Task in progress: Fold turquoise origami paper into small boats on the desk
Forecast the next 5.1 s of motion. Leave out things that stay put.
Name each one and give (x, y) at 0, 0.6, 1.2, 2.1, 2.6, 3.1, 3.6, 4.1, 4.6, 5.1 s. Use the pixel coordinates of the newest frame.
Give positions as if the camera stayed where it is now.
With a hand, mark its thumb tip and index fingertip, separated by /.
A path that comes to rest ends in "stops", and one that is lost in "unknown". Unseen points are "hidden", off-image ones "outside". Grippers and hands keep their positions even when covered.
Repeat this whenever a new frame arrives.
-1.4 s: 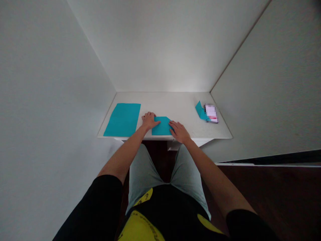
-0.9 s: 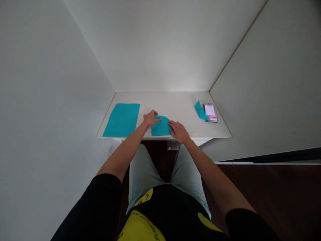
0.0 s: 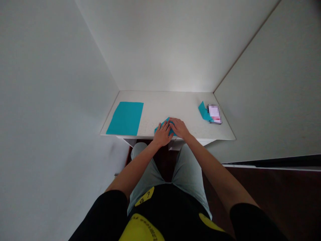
folded turquoise origami paper: (166, 127) (166, 128) (169, 130) (172, 131) (171, 132) (171, 134) (172, 127) (171, 128) (171, 129) (168, 130)
left hand: (172, 133)/(171, 125) (168, 138)/(165, 127) (166, 138)/(164, 130) (171, 138)/(175, 133) (167, 140)/(166, 128) (158, 138)/(163, 133) (161, 125)/(158, 128) (161, 134)/(157, 125) (161, 136)/(163, 132) (164, 131)/(162, 123)
right hand: (170, 124)/(168, 121) (165, 127)/(163, 122) (172, 138)/(171, 127) (178, 129)/(177, 125) (176, 144)/(178, 129) (184, 140)/(179, 132) (184, 124)/(186, 123) (164, 139)/(163, 130) (163, 143)/(163, 130) (175, 142)/(174, 131)

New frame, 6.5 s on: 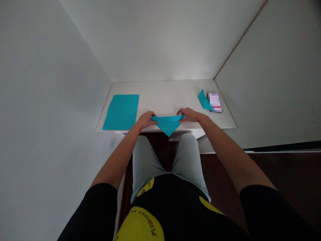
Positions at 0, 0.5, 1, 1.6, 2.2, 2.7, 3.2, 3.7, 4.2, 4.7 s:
folded turquoise origami paper: (168, 124) (169, 126) (168, 125) (170, 123) (170, 120) (170, 119) (171, 120) (172, 119) (171, 122) (171, 121)
left hand: (157, 124)/(155, 118) (158, 129)/(163, 126) (158, 131)/(162, 124) (158, 127)/(157, 126) (159, 125)/(159, 123) (164, 126)/(166, 121) (169, 127)/(172, 119) (169, 128)/(171, 120) (166, 130)/(166, 126) (165, 128)/(165, 126)
right hand: (179, 122)/(177, 115) (181, 127)/(175, 123) (161, 135)/(164, 121) (180, 125)/(180, 125) (181, 120)/(181, 122) (182, 114)/(179, 114) (179, 117)/(176, 113) (181, 120)/(182, 112) (183, 125)/(181, 116) (180, 125)/(181, 121)

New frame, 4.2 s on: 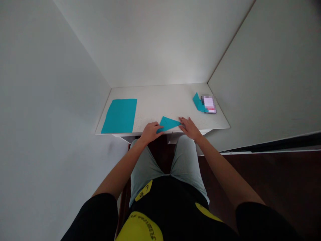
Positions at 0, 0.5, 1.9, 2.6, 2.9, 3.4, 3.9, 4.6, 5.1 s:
left hand: (163, 132)/(163, 128) (162, 130)/(162, 128) (157, 124)/(159, 121) (159, 120)/(159, 117) (160, 121)/(161, 116) (158, 122)/(162, 119) (160, 132)/(163, 128) (160, 124)/(162, 123) (161, 130)/(163, 124)
right hand: (179, 127)/(178, 119) (177, 127)/(177, 123) (171, 126)/(168, 122) (174, 119)/(174, 117) (172, 121)/(169, 117) (169, 129)/(169, 119) (173, 131)/(170, 126) (175, 122)/(172, 121) (170, 128)/(167, 121)

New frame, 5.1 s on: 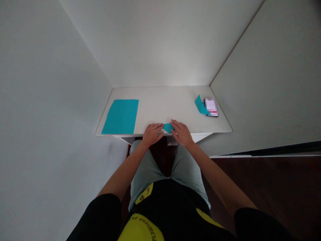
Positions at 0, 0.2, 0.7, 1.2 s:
left hand: (162, 132)/(165, 126) (162, 133)/(164, 127) (168, 135)/(166, 126) (168, 124)/(168, 125)
right hand: (172, 130)/(169, 123) (161, 134)/(161, 123) (175, 134)/(176, 122) (174, 132)/(177, 121)

